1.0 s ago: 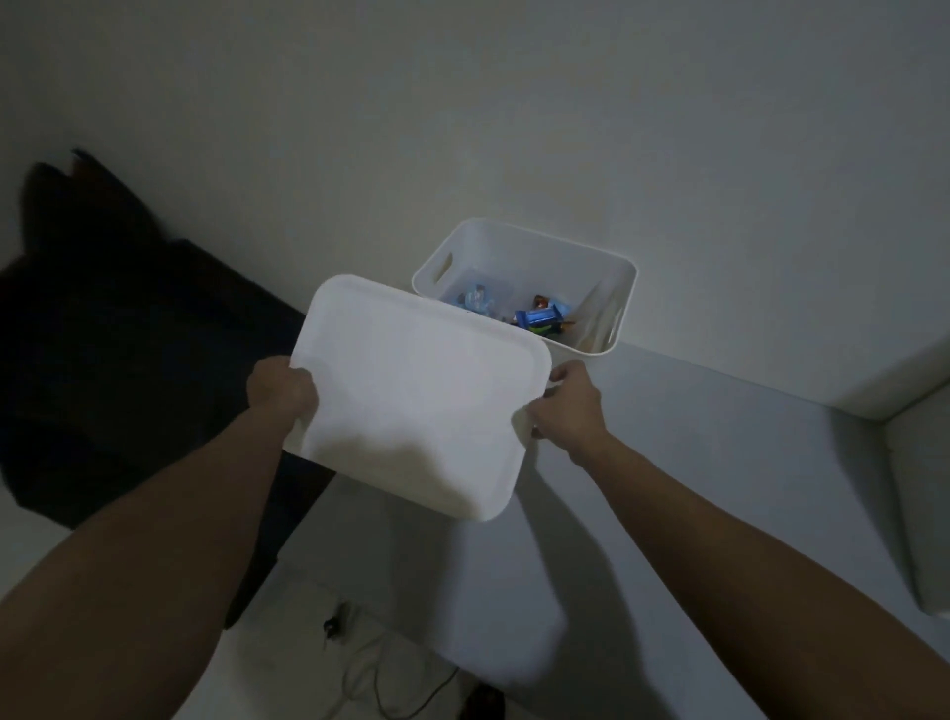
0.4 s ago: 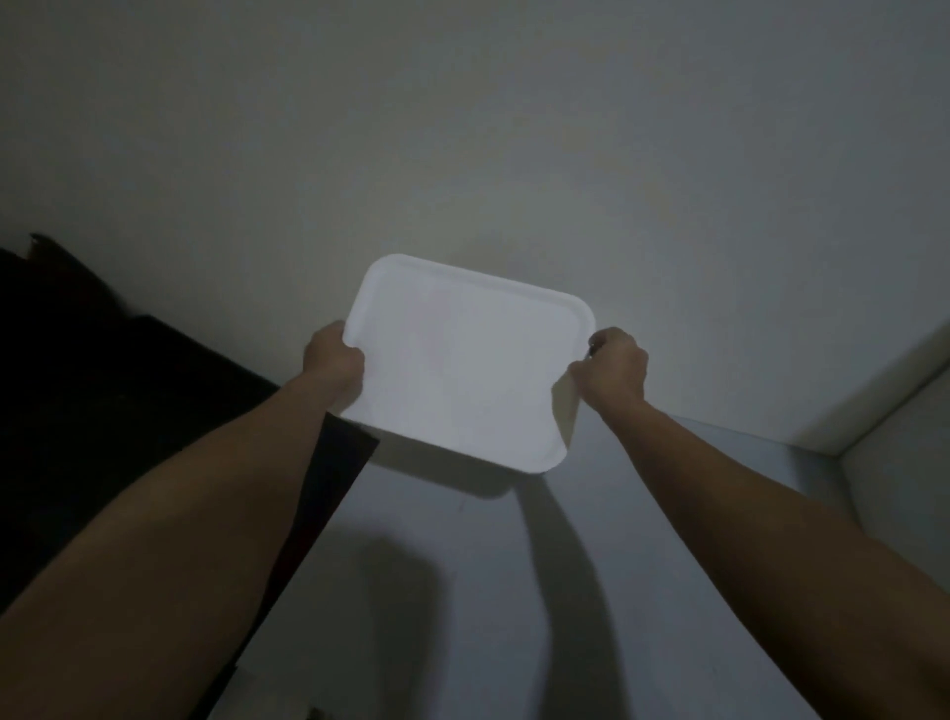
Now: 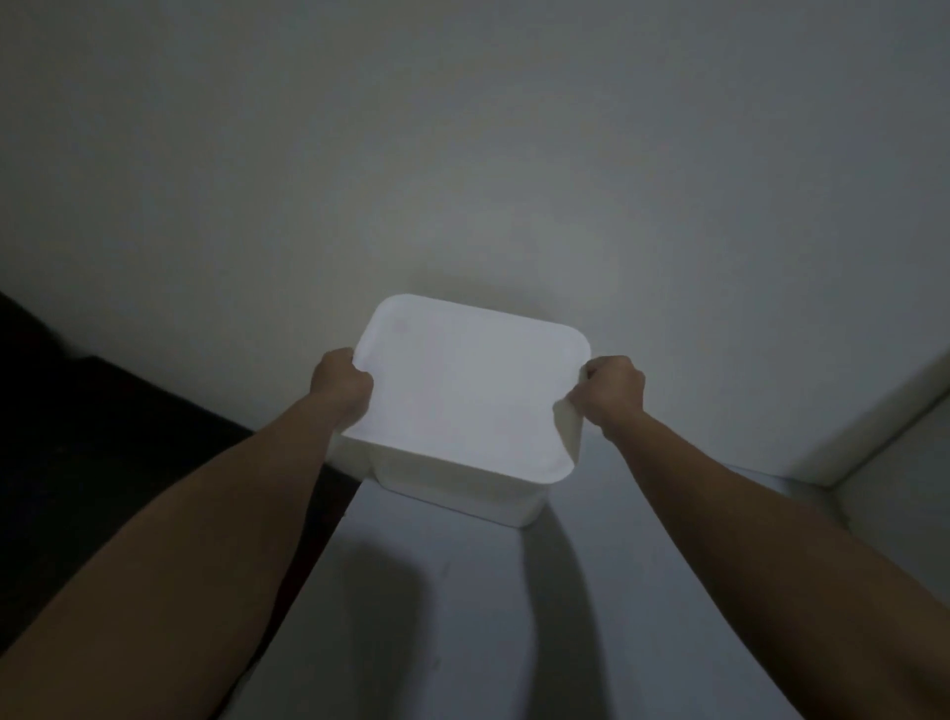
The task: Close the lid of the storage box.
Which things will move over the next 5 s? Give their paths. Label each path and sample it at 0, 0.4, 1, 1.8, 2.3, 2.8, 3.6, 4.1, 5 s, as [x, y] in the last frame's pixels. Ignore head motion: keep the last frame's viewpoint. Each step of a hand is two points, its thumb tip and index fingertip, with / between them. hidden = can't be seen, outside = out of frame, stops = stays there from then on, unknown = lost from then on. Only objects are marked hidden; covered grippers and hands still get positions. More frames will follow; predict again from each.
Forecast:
white plastic storage box lid: [466, 386] [469, 391] [469, 394] [466, 397] [469, 398] [469, 399] [470, 405] stops
left hand: [361, 381]/[366, 375] [371, 376]/[380, 372] [368, 378]/[374, 372] [463, 396]/[422, 372] [460, 398]/[429, 380] [457, 398]/[434, 388] [442, 353]/[426, 329] [443, 364]/[446, 350] [440, 353]/[407, 337]
right hand: [586, 396]/[583, 395] [575, 402]/[576, 405] [574, 401]/[579, 381] [544, 414]/[574, 399] [529, 418]/[568, 396] [518, 412]/[549, 391] [518, 371]/[560, 352] [514, 374]/[541, 353] [513, 371]/[566, 349]

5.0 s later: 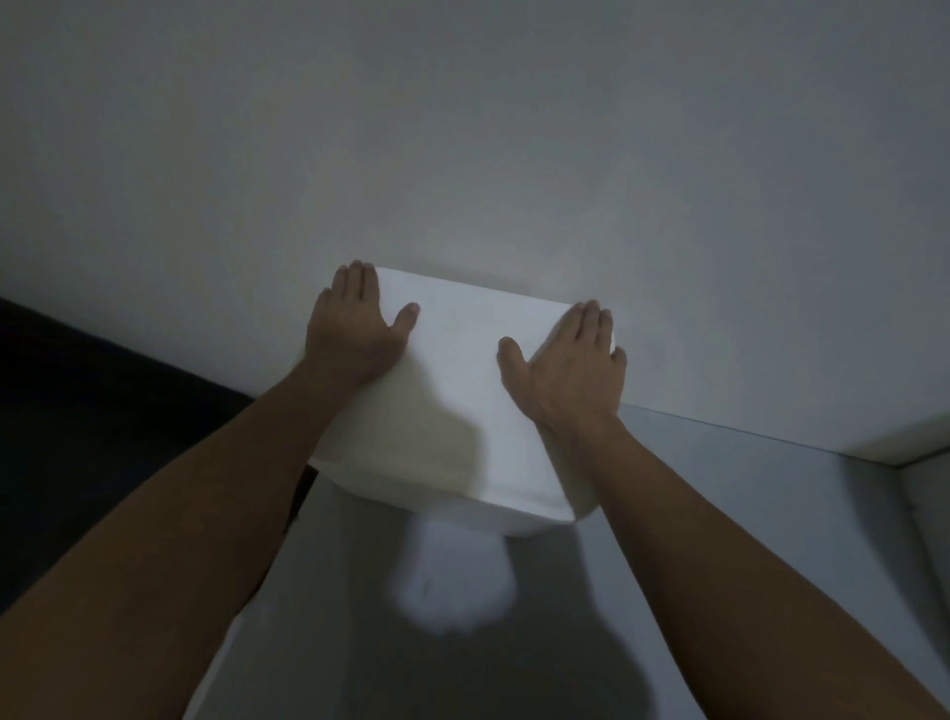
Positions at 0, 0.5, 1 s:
left hand: [409, 311]/[362, 283] [376, 372]/[335, 332] [397, 408]/[354, 375]
right hand: [513, 341]/[588, 305] [512, 395]/[568, 354] [458, 431]/[511, 377]

